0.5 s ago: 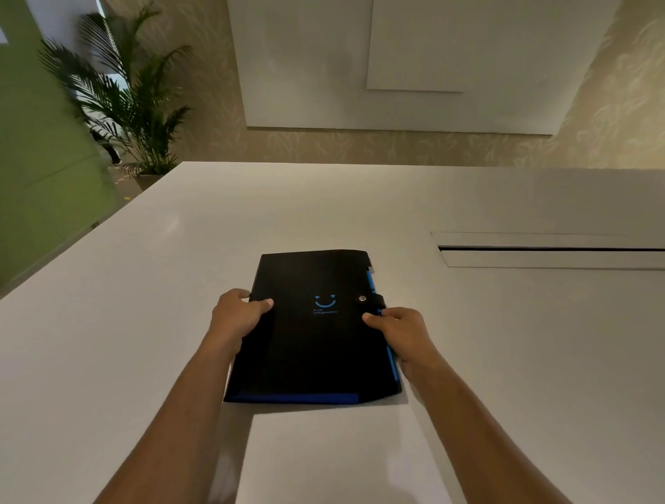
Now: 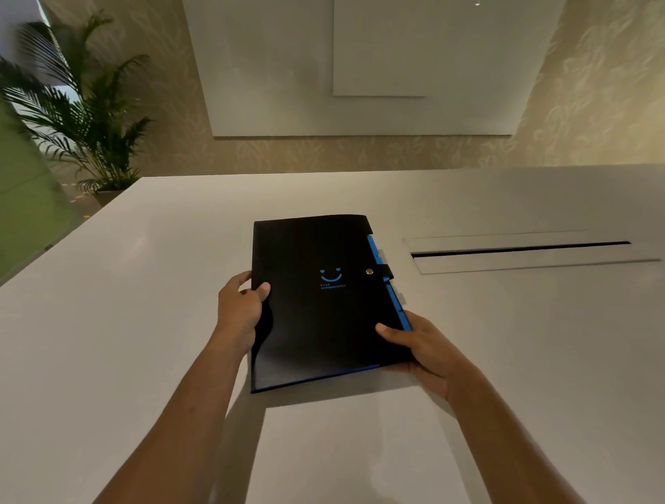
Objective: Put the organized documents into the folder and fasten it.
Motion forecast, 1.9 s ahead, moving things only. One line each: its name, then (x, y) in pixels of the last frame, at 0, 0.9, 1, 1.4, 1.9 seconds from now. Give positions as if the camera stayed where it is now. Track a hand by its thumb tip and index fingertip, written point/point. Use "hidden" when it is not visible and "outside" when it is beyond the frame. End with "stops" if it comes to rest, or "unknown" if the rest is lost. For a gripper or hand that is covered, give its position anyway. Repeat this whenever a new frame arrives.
black folder with blue smiley face: (323, 296) (371, 212) (367, 209) stops
left hand: (266, 285)/(255, 272) (343, 226)/(326, 215) (343, 223)/(327, 212) (342, 223)/(330, 218) (346, 242)/(339, 233)
right hand: (376, 329)/(373, 317) (401, 237)/(406, 228) (396, 230)/(405, 222) (388, 228)/(401, 225) (366, 241)/(377, 234)

